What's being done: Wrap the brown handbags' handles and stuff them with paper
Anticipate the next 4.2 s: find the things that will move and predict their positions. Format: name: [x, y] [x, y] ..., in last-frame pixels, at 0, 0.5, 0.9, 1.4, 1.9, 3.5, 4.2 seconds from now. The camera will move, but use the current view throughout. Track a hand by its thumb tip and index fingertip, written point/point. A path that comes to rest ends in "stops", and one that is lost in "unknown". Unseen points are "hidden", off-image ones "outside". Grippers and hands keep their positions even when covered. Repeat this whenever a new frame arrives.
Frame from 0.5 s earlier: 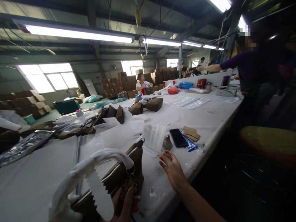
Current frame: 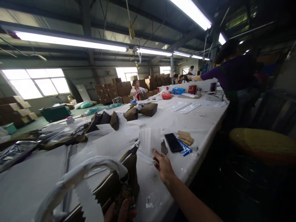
leopard-print bag charm: hidden [123, 198] [117, 200] [128, 201] [129, 200] [130, 197] [122, 205]
white wrapping paper sheet: [150, 142] [202, 156] outside [139, 214] [138, 203] [142, 209] [127, 219]
right hand: [153, 150]/[153, 150] [195, 151]/[184, 159] [159, 183]/[161, 187] [136, 180]/[132, 189] [133, 180]/[133, 189] [146, 172]/[135, 184] [131, 207]/[130, 194]

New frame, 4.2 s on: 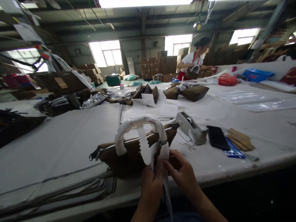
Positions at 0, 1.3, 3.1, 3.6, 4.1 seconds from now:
white wrapping paper sheet: [163, 165] [159, 159] [158, 161] hidden hidden
piece of clear tape: hidden hidden hidden [205, 131] [204, 139]
left hand: [162, 158]/[162, 153] [154, 158]/[154, 152] [159, 157]/[154, 155] unknown
right hand: [165, 161]/[164, 153] [159, 154]/[164, 159] [203, 120]/[201, 124] [208, 129]/[207, 133] [202, 136]/[203, 139]

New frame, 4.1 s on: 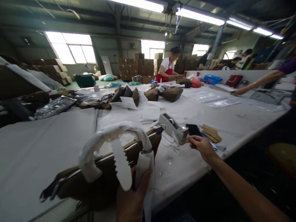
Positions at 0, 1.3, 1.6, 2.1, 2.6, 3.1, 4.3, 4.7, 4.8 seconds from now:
white wrapping paper sheet: hidden [145, 194] [146, 193] [148, 187] [147, 177] [145, 189] hidden [142, 184] [142, 186]
piece of clear tape: [186, 139] [152, 160] hidden hidden hidden hidden hidden hidden hidden
piece of clear tape: hidden hidden hidden hidden hidden hidden [186, 130] [187, 138] [181, 147]
right hand: [184, 137]/[186, 139] [151, 158]/[153, 171] [153, 161]/[149, 168] [150, 199]/[151, 182] [150, 212]/[147, 205] [148, 203]/[147, 212] [190, 129]/[189, 131] [186, 138]/[187, 139] [184, 147]/[183, 147]

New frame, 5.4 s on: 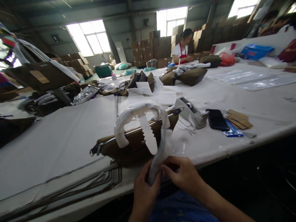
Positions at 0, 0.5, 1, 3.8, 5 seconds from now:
left hand: [160, 169]/[155, 160] [163, 171]/[161, 160] [166, 171]/[153, 154] unknown
right hand: [161, 166]/[161, 170] [165, 166]/[165, 167] [169, 169]/[166, 151] [226, 111]/[224, 111] [231, 116]/[229, 118]

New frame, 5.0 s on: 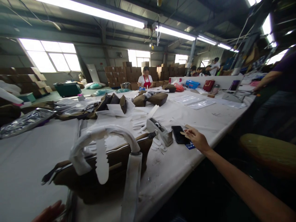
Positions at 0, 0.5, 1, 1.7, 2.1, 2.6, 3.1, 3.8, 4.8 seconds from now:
olive-brown handbag: [104, 170] [115, 168] [111, 207] [88, 221] stops
brown barcode hang tag: [189, 132] hidden hidden outside [114, 218] [115, 217] [114, 219] [115, 205] [114, 210]
right hand: [185, 132]/[185, 133] [167, 159]/[168, 159] [107, 189]/[110, 194] [123, 195]/[120, 184] [123, 192]/[114, 195] [114, 196]/[110, 195] [113, 193]/[106, 192] [115, 196]/[119, 186] [111, 202]/[116, 194]

